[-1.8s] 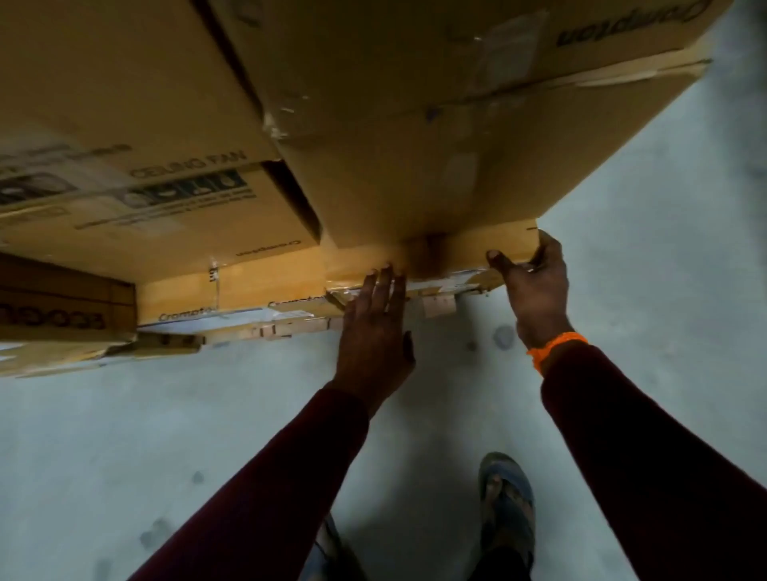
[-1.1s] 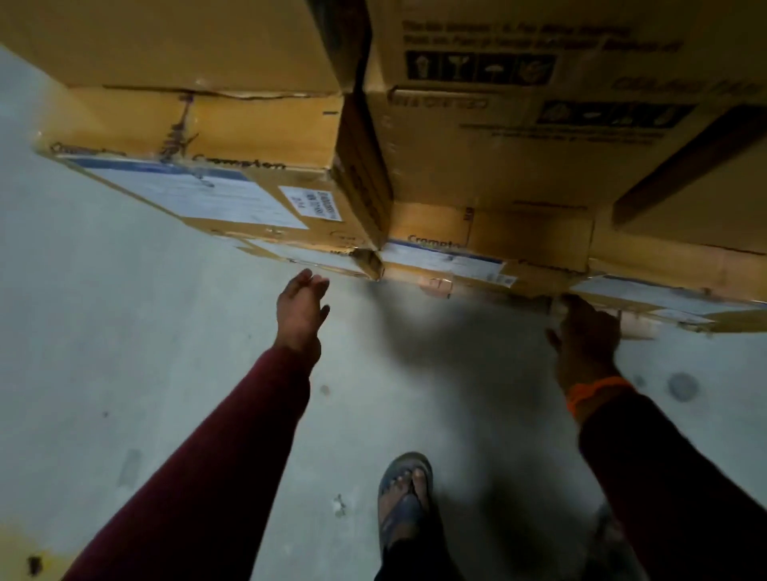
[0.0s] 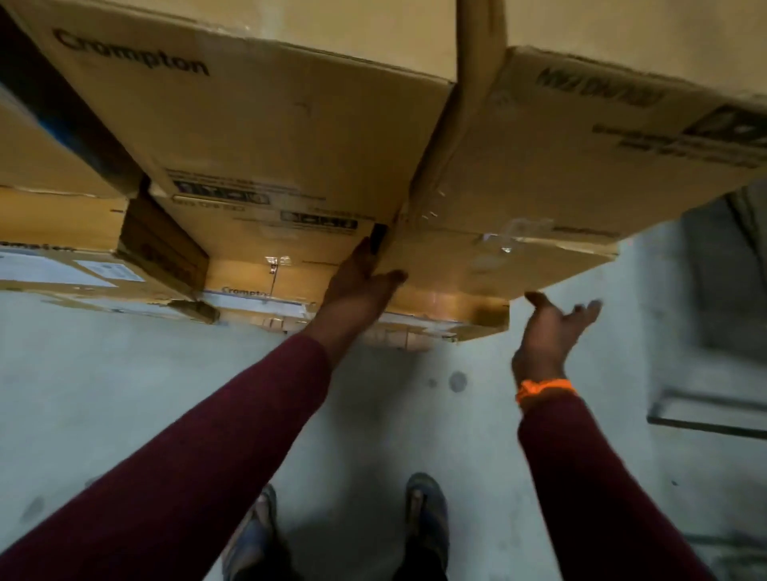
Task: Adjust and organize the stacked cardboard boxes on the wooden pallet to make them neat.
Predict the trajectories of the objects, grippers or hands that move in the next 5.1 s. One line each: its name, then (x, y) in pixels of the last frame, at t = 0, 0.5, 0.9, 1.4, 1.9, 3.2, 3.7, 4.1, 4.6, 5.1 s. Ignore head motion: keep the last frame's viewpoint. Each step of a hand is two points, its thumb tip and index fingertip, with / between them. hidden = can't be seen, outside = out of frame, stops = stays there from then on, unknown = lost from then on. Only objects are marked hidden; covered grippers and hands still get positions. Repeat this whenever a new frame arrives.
brown ceiling fan carton: (605, 120) (605, 120) (605, 120) (605, 120) (605, 120) (605, 120) outside outside outside outside
left hand: (405, 267)/(376, 228) (380, 276)/(345, 237) (259, 291)/(238, 270) outside outside outside outside outside unknown
right hand: (522, 298)/(575, 294) (525, 297)/(559, 259) (406, 318)/(434, 296) (107, 312)/(139, 265) (134, 247)/(181, 195) outside outside outside outside outside

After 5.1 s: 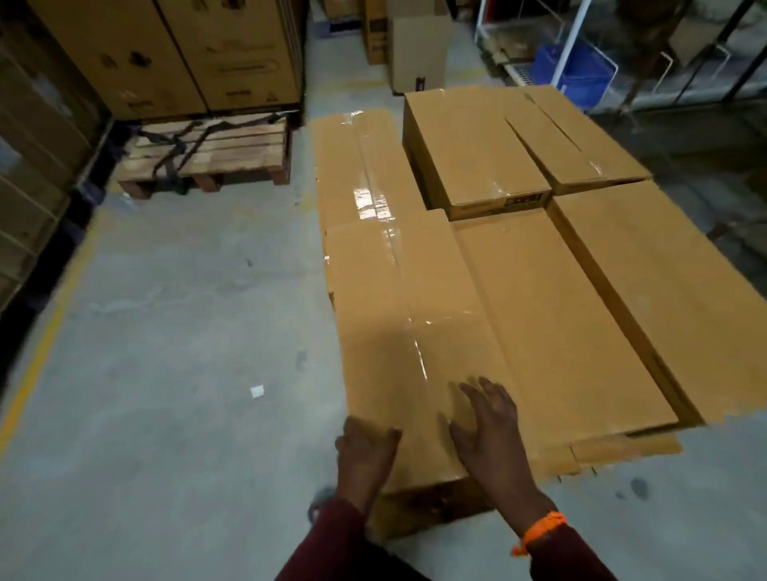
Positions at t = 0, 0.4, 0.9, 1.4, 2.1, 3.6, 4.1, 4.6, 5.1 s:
brown carton with taped ends: (566, 134) (566, 134) (566, 134) (566, 134) (566, 134) (542, 135) (541, 141) (552, 129) (552, 129)
left hand: (406, 424)/(360, 420) (324, 358)/(311, 357) (272, 182)/(277, 187) (329, 137)/(329, 142) (326, 104)/(323, 110) (538, 85)/(556, 97) (541, 92)/(553, 106) (482, 92)/(505, 98) (377, 104)/(385, 118)
right hand: (451, 420)/(459, 388) (335, 292)/(348, 268) (283, 190)/(296, 204) (341, 174)/(340, 191) (338, 143)/(332, 165) (496, 85)/(503, 94) (490, 89)/(499, 95) (395, 92)/(388, 95) (332, 133)/(326, 146)

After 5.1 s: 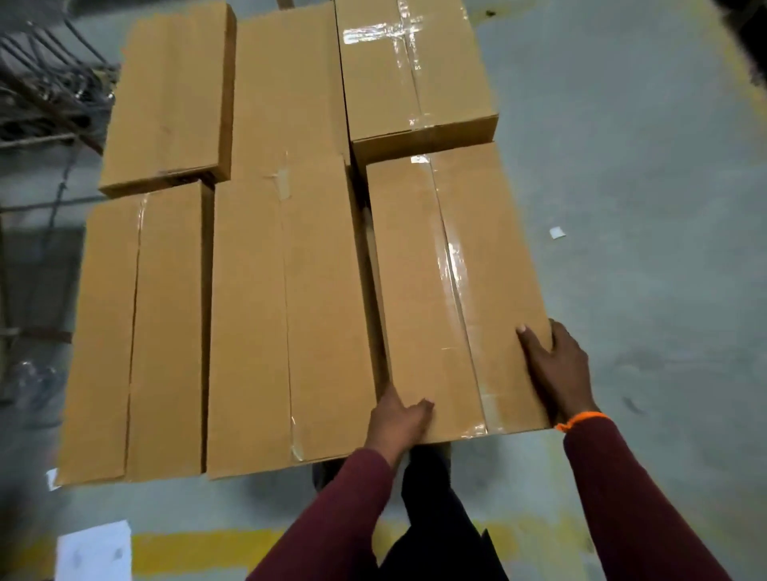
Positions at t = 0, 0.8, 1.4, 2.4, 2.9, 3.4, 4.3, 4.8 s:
brown carton with clear-taped seam: (458, 287) (480, 299) (454, 280) (454, 280) (457, 278) (456, 281) (458, 257) (503, 279)
left hand: (433, 400)/(417, 388) (462, 428)/(432, 397) (431, 411)/(396, 384) (418, 398)/(358, 349) (423, 415)/(365, 345) (408, 446)/(381, 360) (412, 449)/(396, 370) (418, 446)/(420, 408)
right hand: (524, 326)/(532, 324) (563, 345)/(564, 325) (534, 340)/(540, 312) (508, 331)/(538, 313) (462, 350)/(522, 317) (450, 385)/(499, 314) (469, 438)/(470, 373) (437, 454)/(447, 425)

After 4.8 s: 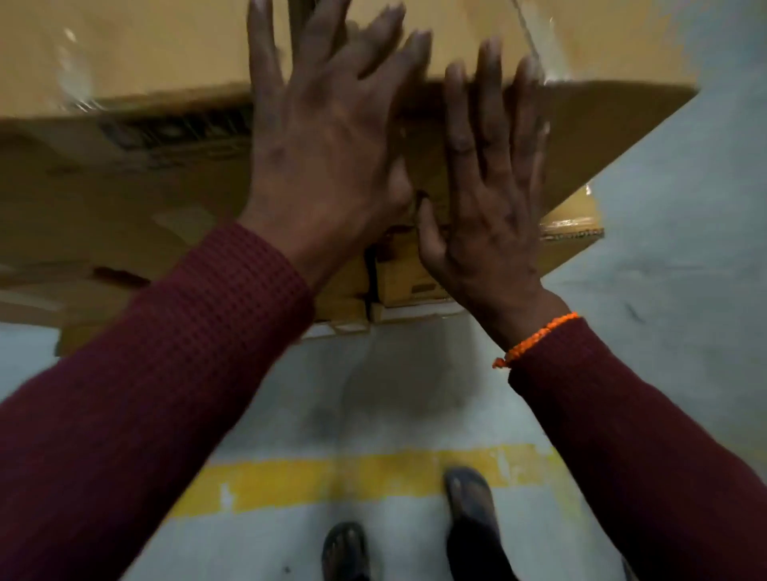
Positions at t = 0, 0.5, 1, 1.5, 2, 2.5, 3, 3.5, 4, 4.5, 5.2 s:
left hand: (394, 147)/(403, 47) (400, 327)/(375, 296) (384, 306)/(368, 295) (382, 312)/(368, 296) (324, 342)/(321, 319) (199, 344)/(186, 329) (201, 344)/(191, 332) outside outside outside outside
right hand: (429, 192)/(460, 78) (423, 341)/(437, 309) (405, 305)/(429, 291) (402, 309)/(423, 287) (336, 345)/(334, 325) (223, 338)/(217, 327) (230, 342)/(218, 326) outside outside outside outside

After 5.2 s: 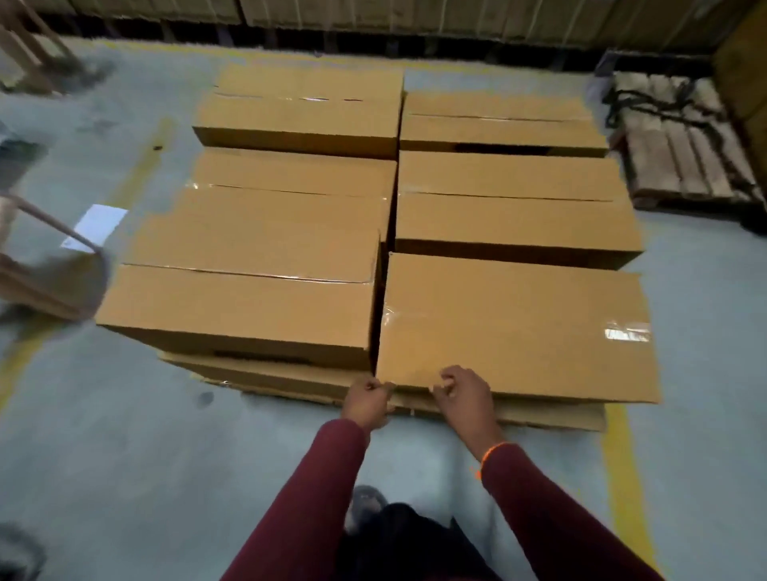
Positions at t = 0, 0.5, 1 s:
brown carton with taped ends: (515, 326) (508, 312) (509, 309)
left hand: (392, 383)/(390, 388) (399, 363)/(401, 366) (395, 369)/(404, 371)
right hand: (434, 392)/(439, 383) (465, 361)/(480, 367) (455, 357)/(448, 385)

